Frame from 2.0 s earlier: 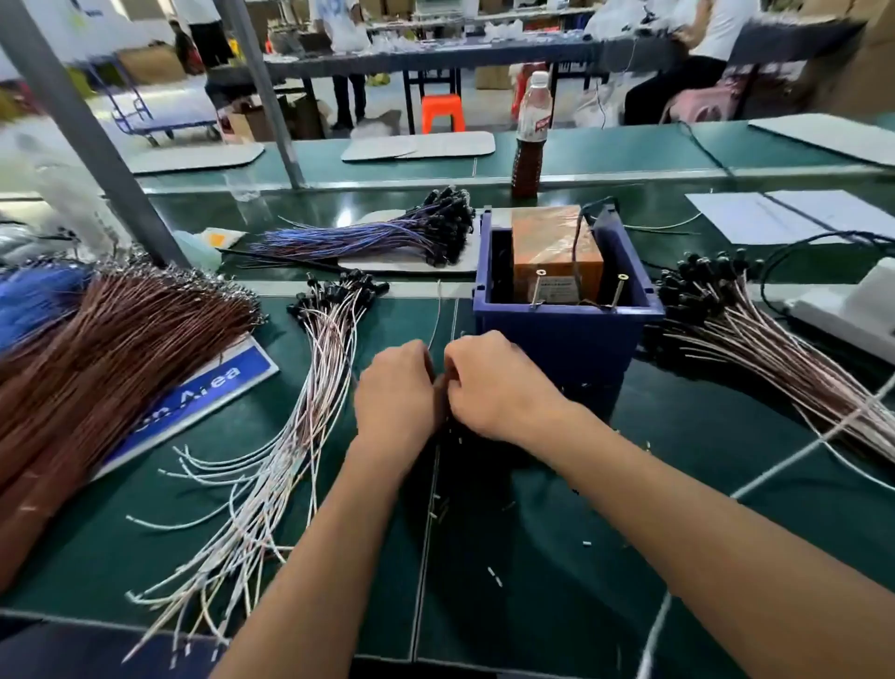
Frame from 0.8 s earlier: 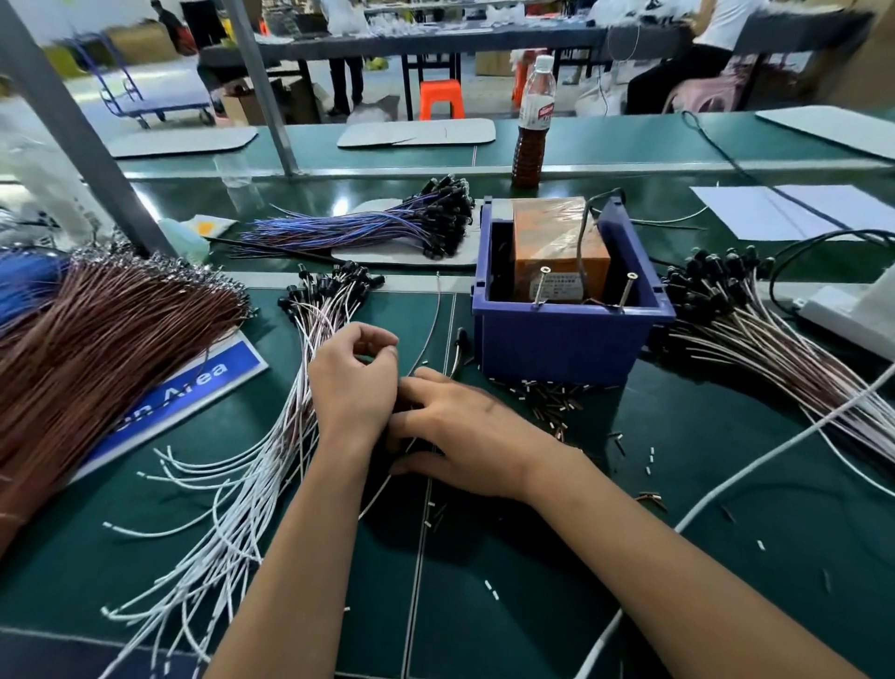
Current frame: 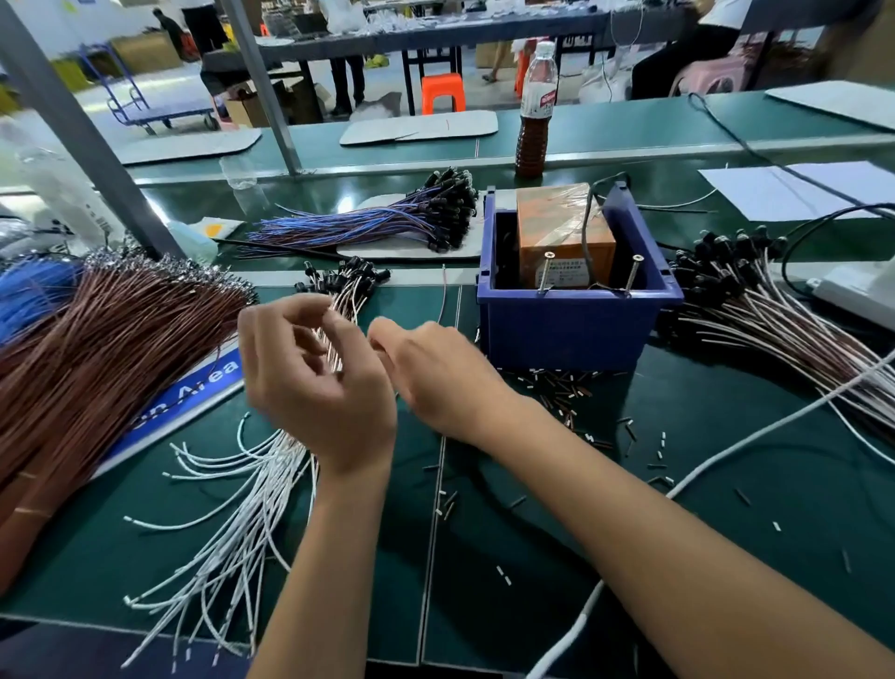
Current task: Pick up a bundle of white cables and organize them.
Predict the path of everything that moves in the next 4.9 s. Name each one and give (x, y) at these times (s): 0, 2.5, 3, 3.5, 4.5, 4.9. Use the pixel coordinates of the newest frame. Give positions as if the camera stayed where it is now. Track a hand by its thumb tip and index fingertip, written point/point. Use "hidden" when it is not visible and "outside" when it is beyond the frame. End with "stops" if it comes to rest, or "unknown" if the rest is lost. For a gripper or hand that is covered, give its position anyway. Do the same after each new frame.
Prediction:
small bulb with white and brown wires: hidden (473, 404) (501, 425) (511, 416) (486, 351) (495, 339)
left hand: (324, 322)/(329, 316) (454, 232)/(465, 261) (484, 309)/(496, 329) (389, 295)/(408, 304) (444, 280)/(458, 306) (457, 279)/(475, 295)
right hand: (372, 351)/(392, 354) (577, 224)/(541, 278) (560, 257)/(552, 294) (576, 454)/(594, 437) (488, 353)/(476, 370) (499, 350)/(509, 373)

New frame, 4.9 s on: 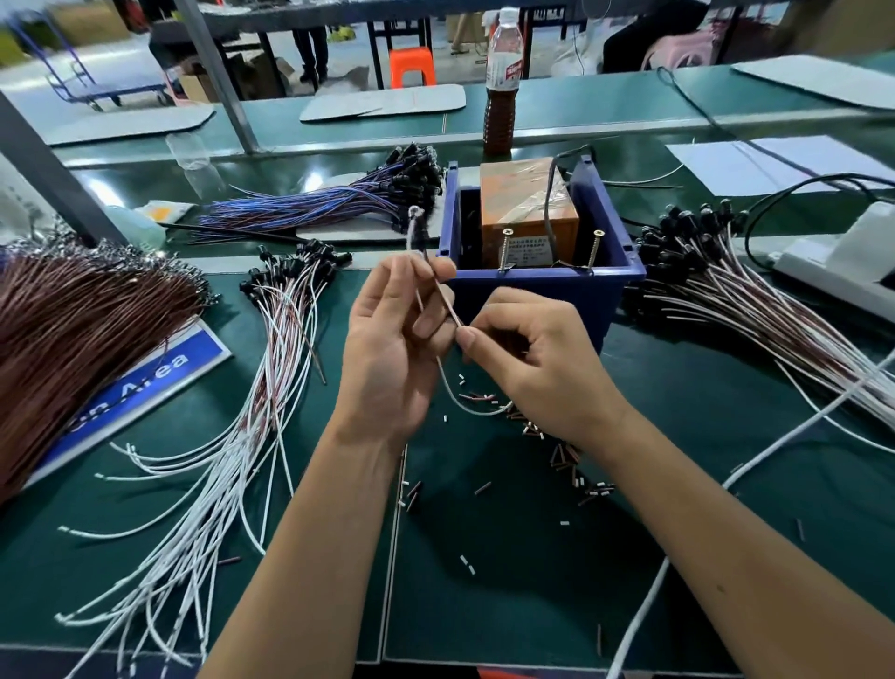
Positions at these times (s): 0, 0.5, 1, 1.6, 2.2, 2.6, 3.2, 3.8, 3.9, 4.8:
small bulb with white and brown wires: (453, 322) (443, 320) (441, 342) (477, 411) (472, 414) (462, 416) (467, 423) (456, 416) (461, 407) (512, 390)
left hand: (410, 259)/(429, 276) (341, 254)/(360, 261) (356, 256)/(375, 275) (524, 336)/(493, 330) (509, 345)/(502, 353) (492, 354)/(484, 359) (504, 369)/(503, 371) (505, 354)/(495, 363) (505, 334)/(493, 349) (470, 293)/(516, 315)
right hand: (459, 334)/(470, 357) (501, 354)/(472, 358) (522, 356)/(504, 350) (526, 322)/(510, 325) (519, 330)/(520, 333) (522, 339)/(528, 335) (516, 336)/(514, 335) (592, 277)/(585, 305) (546, 303)/(546, 323) (526, 322)/(521, 301)

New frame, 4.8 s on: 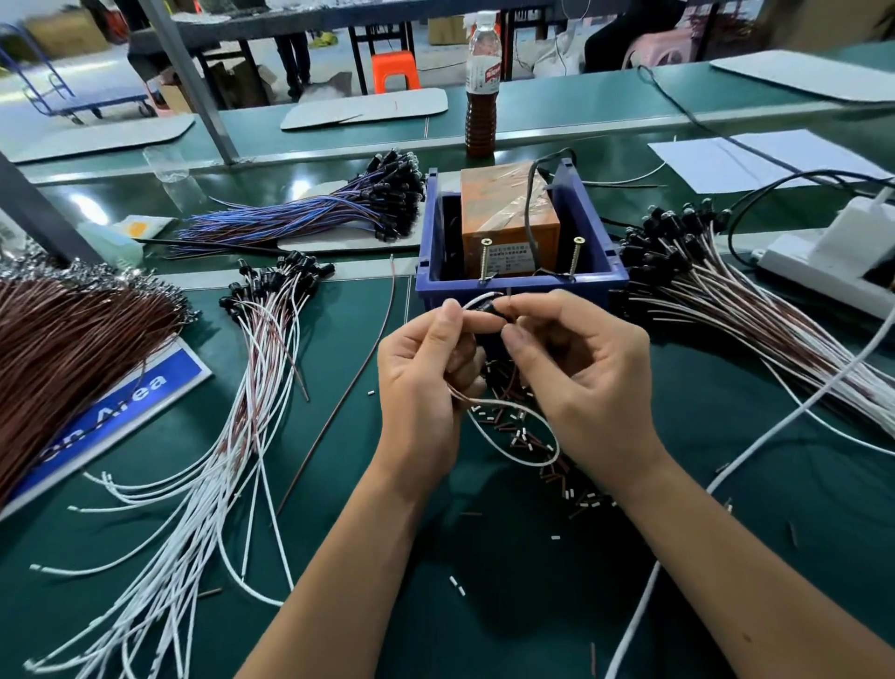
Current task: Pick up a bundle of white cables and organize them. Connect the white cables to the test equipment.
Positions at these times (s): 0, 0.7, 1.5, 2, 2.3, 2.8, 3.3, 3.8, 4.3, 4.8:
small bulb with white and brown wires: (496, 403) (525, 351) (526, 356) (527, 359) (528, 357) (701, 284) (845, 207) outside (832, 354) hidden
left hand: (450, 305)/(498, 326) (447, 285)/(470, 283) (467, 286)/(467, 269) (461, 293)/(464, 274) (457, 291)/(461, 273) (667, 208)/(687, 188) (855, 72)/outside outside/(877, 16) (775, 256)/(736, 226) (743, 296)/(705, 233)
right hand: (509, 332)/(503, 312) (592, 283)/(587, 282) (590, 283)/(579, 276) (591, 284)/(579, 277) (593, 286)/(581, 279) (722, 256)/(684, 269) (843, 179)/(849, 138) outside (863, 325)/(865, 369) outside

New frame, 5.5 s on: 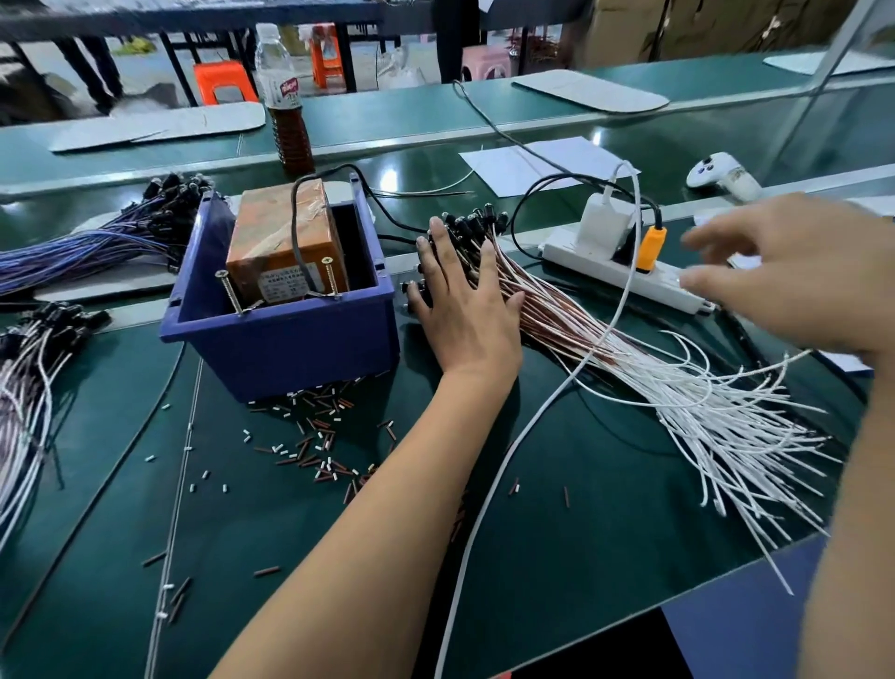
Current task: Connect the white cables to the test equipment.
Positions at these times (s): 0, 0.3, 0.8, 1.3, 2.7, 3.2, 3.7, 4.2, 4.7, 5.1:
small bulb with white and brown wires: hidden hidden hidden hidden (22, 360) outside (10, 280) (57, 371) (139, 366) (229, 350)
left hand: (517, 290)/(485, 242) (509, 289)/(493, 241) (494, 299)/(484, 246) (395, 295)/(423, 299) (52, 369)/(13, 365) unknown
right hand: (665, 272)/(664, 248) (549, 289)/(534, 282) (525, 293)/(514, 285) (441, 246)/(433, 239) (2, 286)/outside outside (57, 259)/(99, 305) (226, 338)/(242, 348) (204, 354)/(217, 374) (244, 347)/(254, 364)

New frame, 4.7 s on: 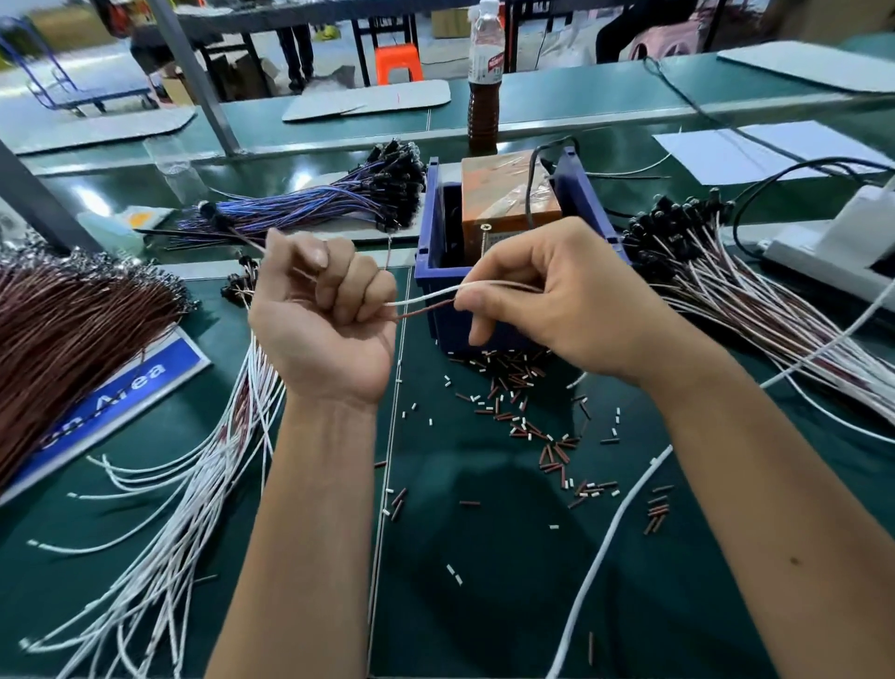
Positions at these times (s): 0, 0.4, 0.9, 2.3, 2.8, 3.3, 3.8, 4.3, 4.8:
small bulb with white and brown wires: (413, 300) (485, 298) (517, 327) (505, 346) (506, 371) (493, 405) (437, 436) (484, 379) (517, 369)
left hand: (296, 229)/(321, 271) (498, 310)/(484, 306) (523, 336)/(524, 341) (503, 339)/(517, 334) (508, 336)/(520, 310) (444, 287)/(472, 309) (399, 274)/(424, 303) (440, 278)/(484, 320) (517, 318)/(514, 341)
right hand: (464, 298)/(472, 318) (495, 298)/(503, 315) (538, 318)/(542, 327) (695, 254)/(652, 246) (663, 241)/(654, 308) (614, 272)/(613, 325) (459, 435)/(420, 410) (484, 340)/(474, 337) (517, 305)/(508, 296)

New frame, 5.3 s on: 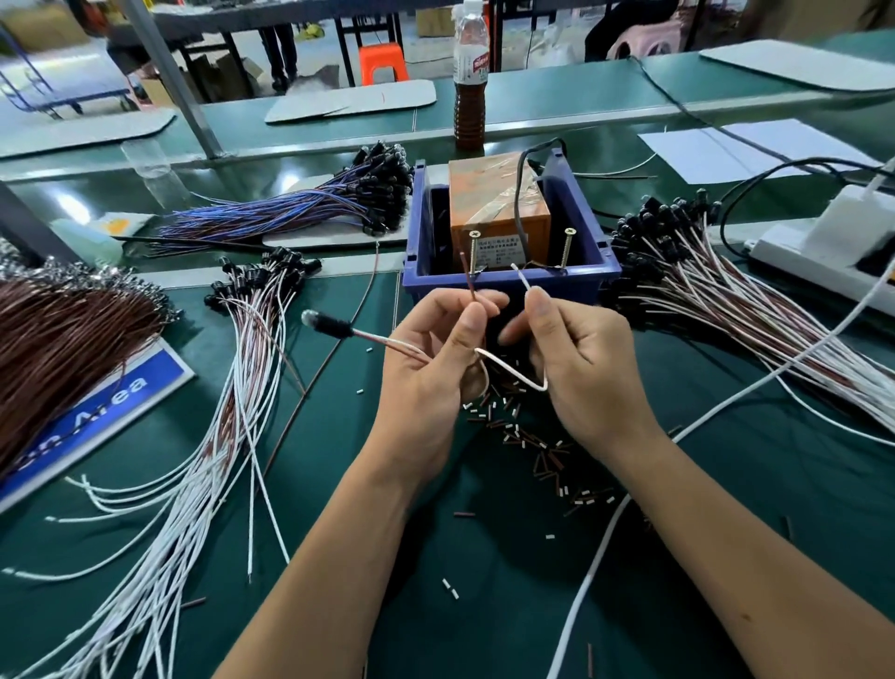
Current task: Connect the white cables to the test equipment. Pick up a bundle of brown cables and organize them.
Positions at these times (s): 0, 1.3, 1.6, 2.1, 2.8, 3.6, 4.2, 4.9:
small bulb with white and brown wires: (482, 354) (456, 389) (466, 378) (485, 348) (475, 356) (483, 350) (481, 349) (571, 334)
left hand: (479, 308)/(494, 313) (483, 341)/(500, 354) (488, 324)/(508, 328) (482, 321)/(497, 314) (463, 307)/(467, 298) (464, 305)/(465, 290) (463, 304)/(466, 288) (550, 248)/(575, 257)
right hand: (535, 288)/(502, 338) (536, 296)/(527, 307) (508, 323)/(491, 356) (627, 267)/(609, 294) (606, 267)/(608, 252) (592, 273)/(584, 268) (591, 274)/(581, 263) (691, 273)/(678, 268)

